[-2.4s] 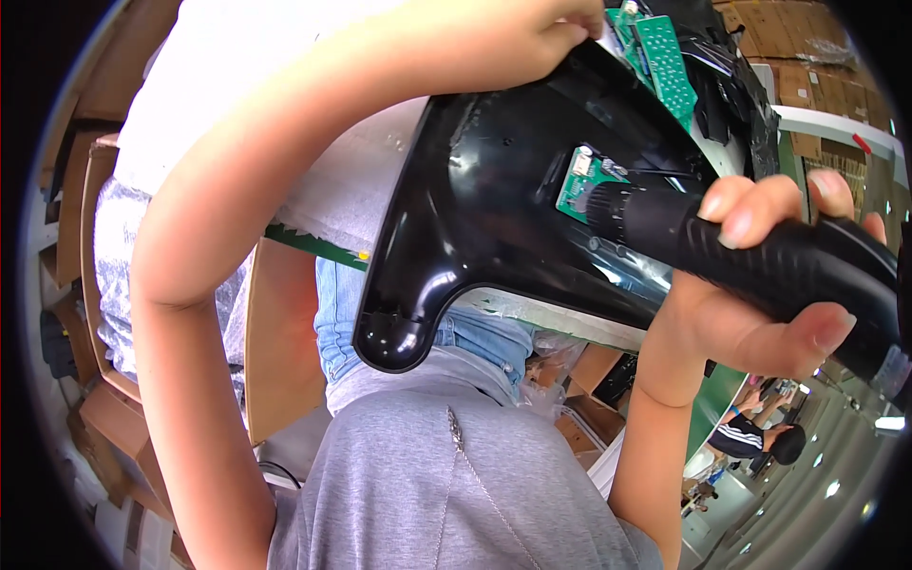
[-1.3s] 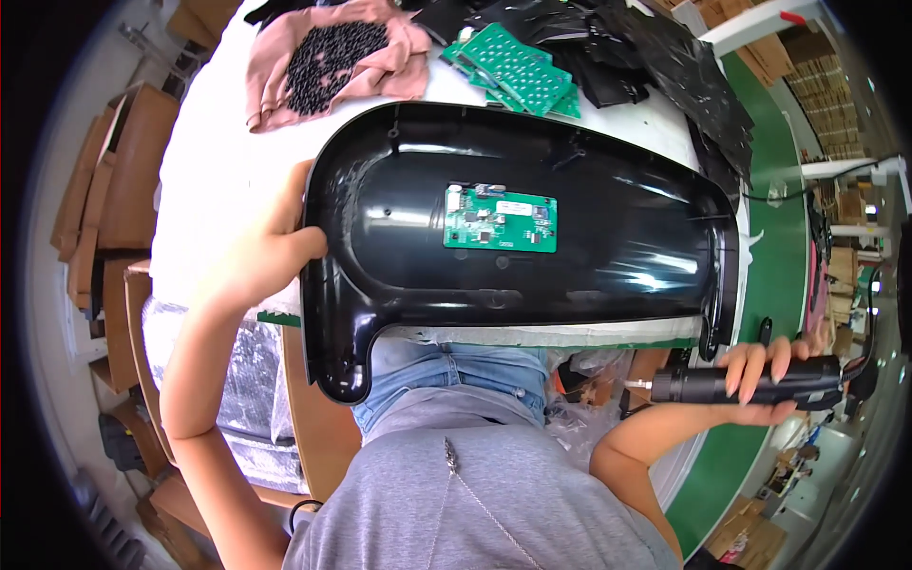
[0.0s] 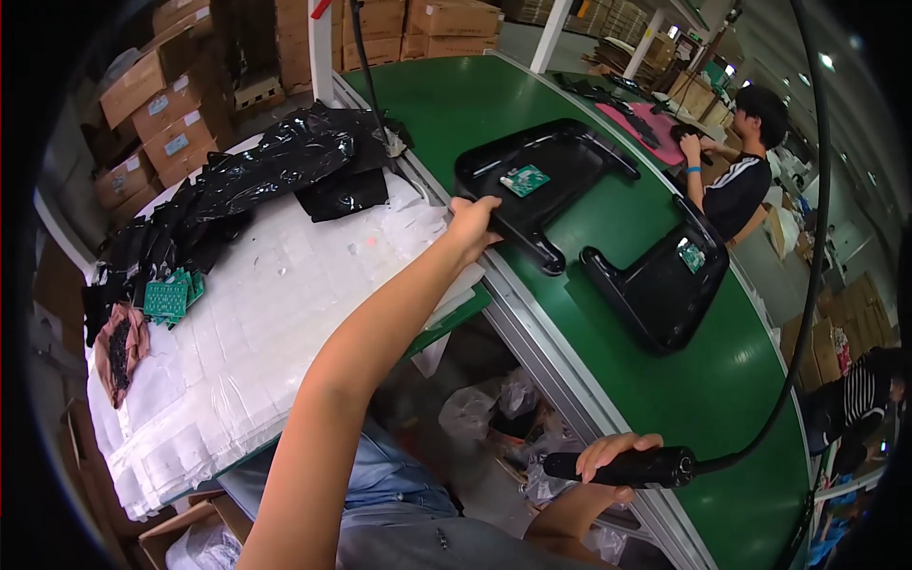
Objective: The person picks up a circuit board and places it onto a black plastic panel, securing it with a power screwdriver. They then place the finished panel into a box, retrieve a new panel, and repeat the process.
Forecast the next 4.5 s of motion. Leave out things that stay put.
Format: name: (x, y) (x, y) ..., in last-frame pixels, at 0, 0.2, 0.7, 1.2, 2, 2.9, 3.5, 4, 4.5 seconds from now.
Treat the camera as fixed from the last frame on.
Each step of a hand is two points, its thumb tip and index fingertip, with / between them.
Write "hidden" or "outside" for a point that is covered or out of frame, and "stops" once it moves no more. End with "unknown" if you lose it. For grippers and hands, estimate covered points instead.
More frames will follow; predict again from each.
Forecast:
black power screwdriver: (620, 467) (607, 447) (440, 372) (204, 380) (199, 381) (209, 372) (219, 393) (393, 387) (362, 374)
black plastic panel: hidden hidden hidden outside outside (211, 541) hidden (159, 489) (165, 480)
bubble wrap sheet: hidden hidden outside outside (192, 527) (191, 549) stops
left hand: (495, 195)/(478, 199) (508, 182)/(486, 186) (245, 514)/(256, 495) outside (239, 491)/(233, 486) (192, 546)/(198, 542) unknown
right hand: (616, 495)/(643, 439) (615, 475)/(640, 414) (519, 330)/(475, 279) (163, 339)/(153, 316) (149, 343)/(145, 322) (166, 338)/(167, 307) (208, 364)/(189, 314) (454, 357)/(407, 282) (403, 350)/(373, 275)

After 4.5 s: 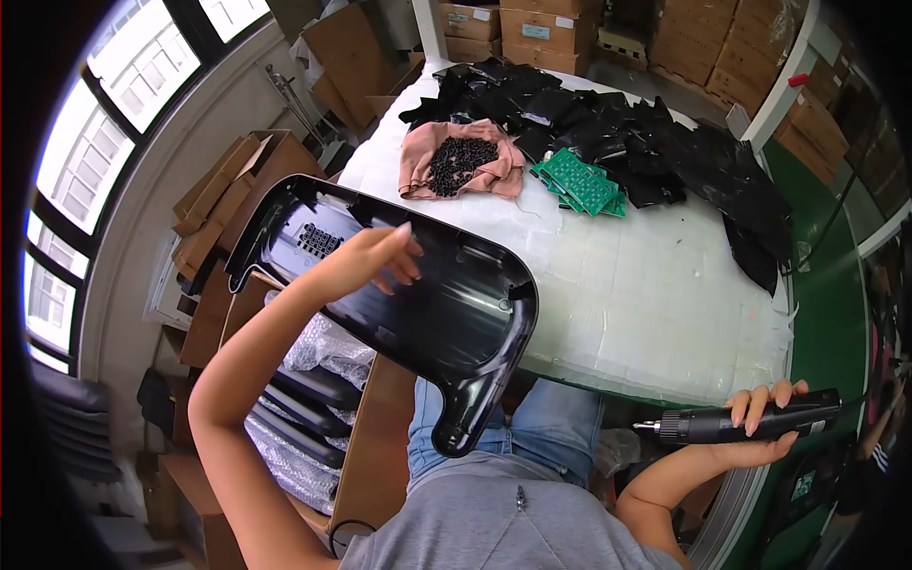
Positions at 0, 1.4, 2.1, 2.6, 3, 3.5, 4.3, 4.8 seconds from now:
black power screwdriver: (741, 422) (802, 426) (790, 259) (797, 268) (782, 270) (772, 271) (783, 276) (781, 278)
black plastic panel: (399, 292) (604, 296) stops
green circuit board: (580, 181) (580, 181) (583, 189) (570, 131) (405, 247) (395, 221) (576, 291) (576, 295)
left hand: (405, 249)/(409, 257) (626, 417)/(652, 388) (532, 175)/(574, 166) (522, 122)/(541, 112) (381, 238)/(381, 225) (398, 249)/(390, 201) (566, 302)/(586, 255) (568, 303)/(585, 258)
right hand: (787, 440)/(803, 382) (863, 449)/(877, 380) (876, 254)/(860, 201) (880, 269)/(866, 214) (872, 275)/(860, 229) (890, 250)/(853, 201) (808, 276)/(798, 245) (851, 270)/(836, 235)

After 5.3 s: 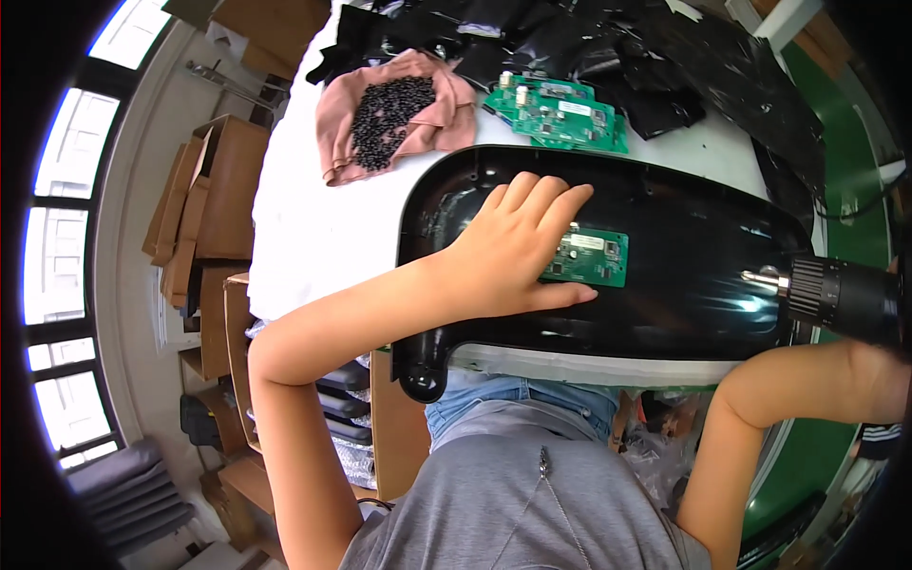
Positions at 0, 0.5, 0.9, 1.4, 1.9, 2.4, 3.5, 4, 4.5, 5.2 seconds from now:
black power screwdriver: (848, 288) (850, 273) (843, 265) (831, 266) (795, 277) (785, 246) (741, 289) (740, 274) (734, 263) (828, 278)
green circuit board: (580, 255) (585, 256) (585, 256) (585, 256) (585, 256) (587, 255) (606, 256) (615, 258) (603, 258) (585, 257)
left hand: (575, 271)/(584, 202) (393, 118)/(384, 107) (384, 94)/(369, 96) (524, 167)/(513, 149) (618, 276)/(613, 248) (588, 273)/(612, 219) (575, 274)/(592, 230) (581, 274)/(591, 235) unknown

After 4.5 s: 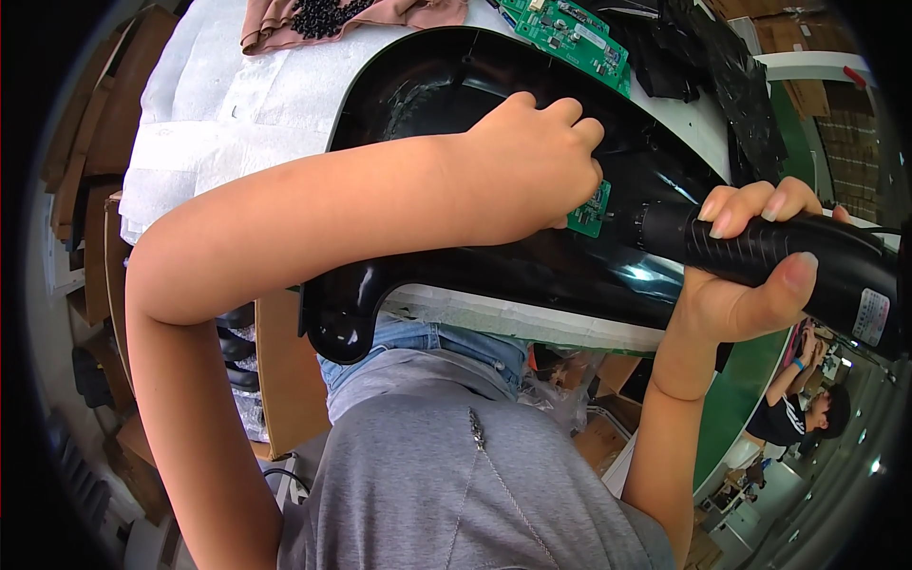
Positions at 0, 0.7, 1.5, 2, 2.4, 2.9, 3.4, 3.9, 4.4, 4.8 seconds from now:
black power screwdriver: (770, 254) (815, 289) (799, 271) (858, 299) (864, 294) (832, 274) (783, 194) (784, 202) (785, 186) (815, 258)

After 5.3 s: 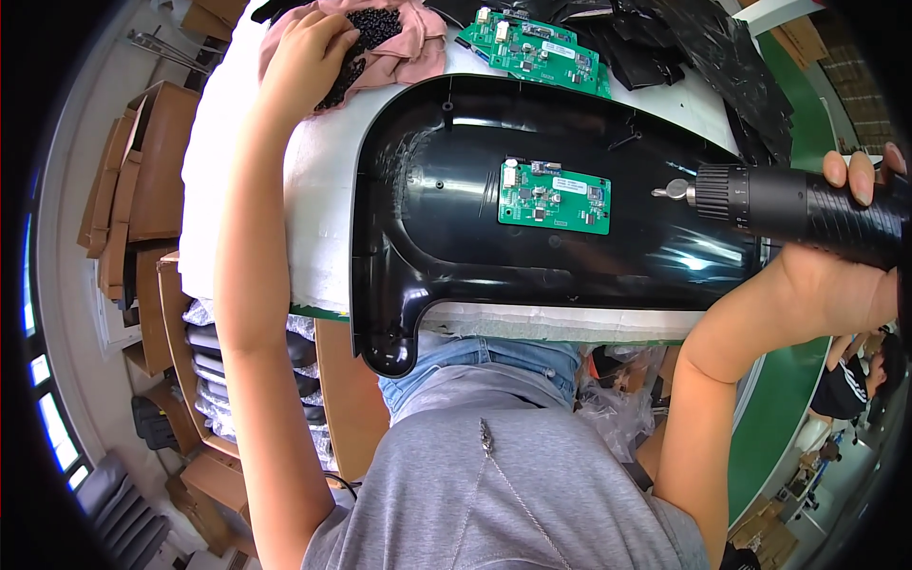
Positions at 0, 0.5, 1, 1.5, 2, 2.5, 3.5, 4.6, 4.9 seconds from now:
black power screwdriver: (798, 204) (768, 213) (749, 196) (747, 190) (748, 171) (730, 170) (655, 210) (644, 183) (765, 202)
left hand: (354, 30)/(344, 24) (560, 203)/(538, 187) (561, 211)/(540, 196) (566, 228)/(545, 203) (545, 217)/(535, 189) (533, 226)/(528, 193) (502, 209)/(514, 163) (484, 131)/(490, 93) (355, 50)/(345, 41)

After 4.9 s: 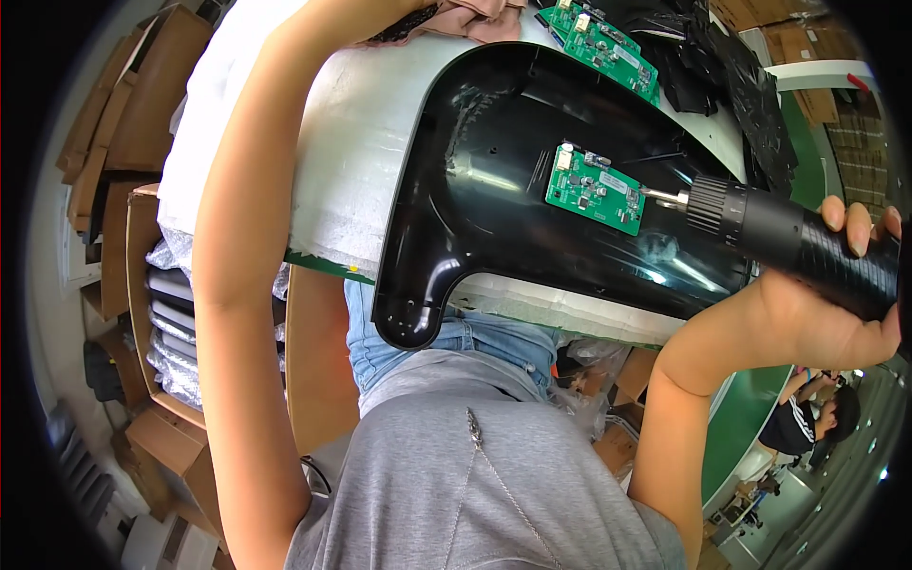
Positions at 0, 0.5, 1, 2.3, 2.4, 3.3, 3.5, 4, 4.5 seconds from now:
black power screwdriver: (791, 238) (783, 229) (772, 215) (743, 175) (746, 173) (747, 148) (745, 149) (773, 108) (689, 40)
black plastic panel: (591, 195) (591, 195) (591, 195) (591, 195) (591, 195) (576, 192) (580, 195) (608, 185) (643, 212)
left hand: outside outside (592, 176)/(605, 157) (573, 191)/(575, 173) (571, 188)/(573, 167) (538, 55)/(538, 39) (541, 61)/(541, 43) (532, 46)/(528, 32) (428, 141)/(425, 87)

